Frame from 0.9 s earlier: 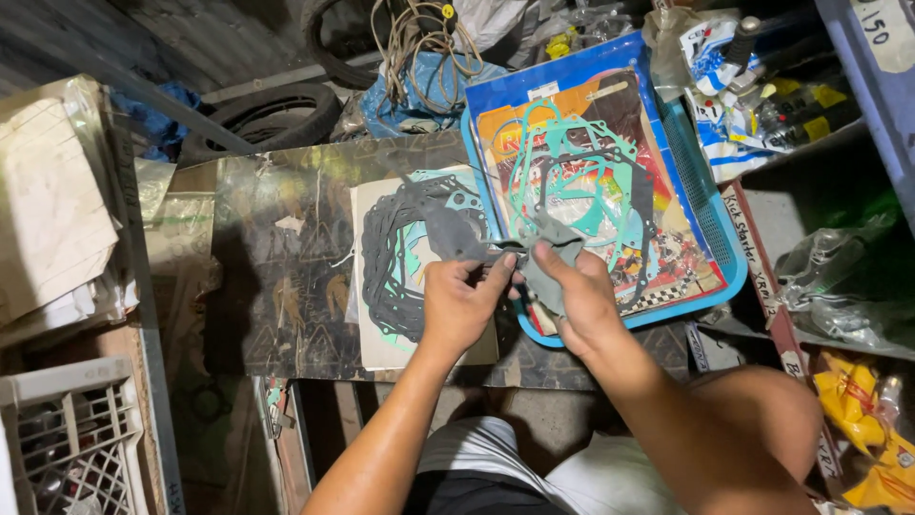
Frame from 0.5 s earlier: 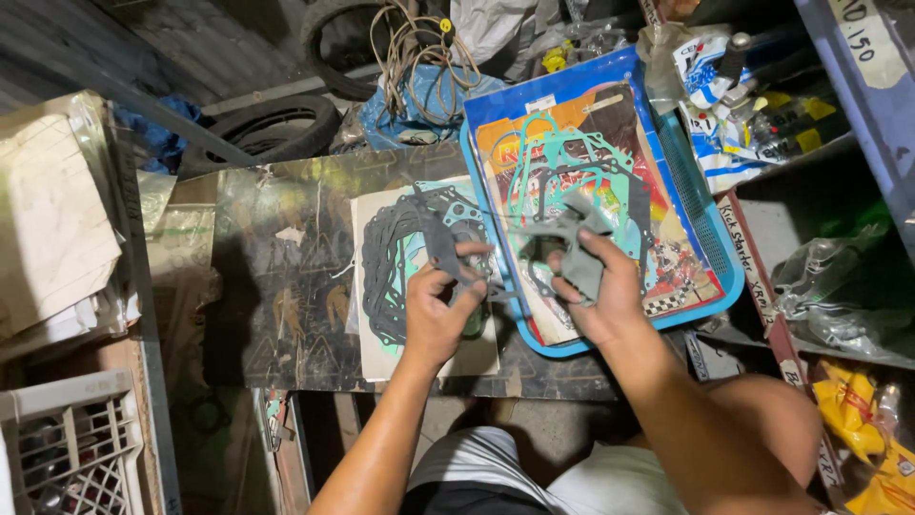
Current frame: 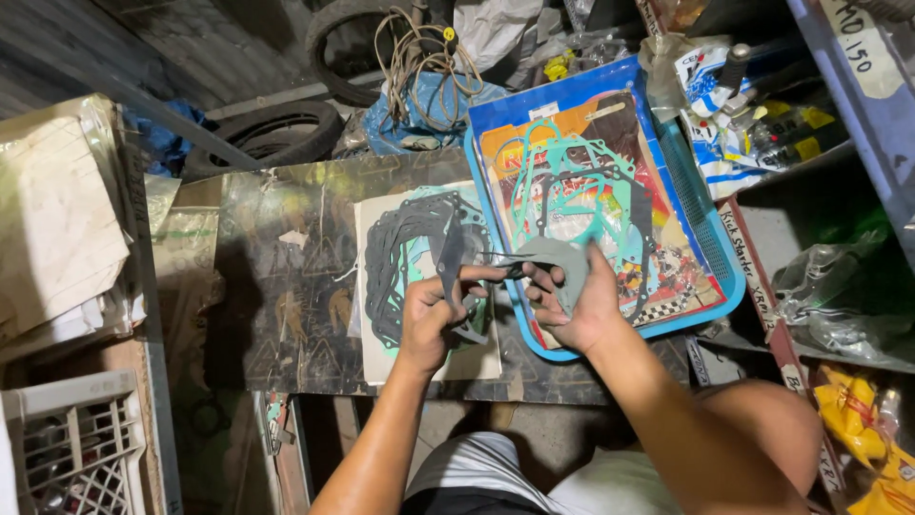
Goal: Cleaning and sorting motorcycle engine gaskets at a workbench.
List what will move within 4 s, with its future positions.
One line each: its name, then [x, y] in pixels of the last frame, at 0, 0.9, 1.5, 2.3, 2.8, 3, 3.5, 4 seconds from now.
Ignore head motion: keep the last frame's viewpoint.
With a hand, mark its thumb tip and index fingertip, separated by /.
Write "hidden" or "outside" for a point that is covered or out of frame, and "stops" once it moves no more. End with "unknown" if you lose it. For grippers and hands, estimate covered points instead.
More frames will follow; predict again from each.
grey cleaning rag: [560, 266] [540, 266] [535, 243] [515, 273] [546, 256] [552, 247] [548, 256] [578, 262]
black engine gasket: [469, 260] [472, 236] [437, 222] [462, 233] [476, 238] stops
left hand: [462, 311]/[459, 323] [481, 283]/[485, 279] [473, 287]/[469, 270] [499, 296]/[496, 273] [498, 315]/[499, 287] [500, 321]/[501, 298] [463, 303]/[442, 253] [407, 276]/[405, 237]
right hand: [590, 237]/[563, 272] [513, 284]/[519, 254] [580, 232]/[573, 242] [525, 276]/[540, 261] [565, 240]/[581, 229] [582, 220]/[577, 218] [574, 235]/[568, 236] [614, 243]/[604, 241]

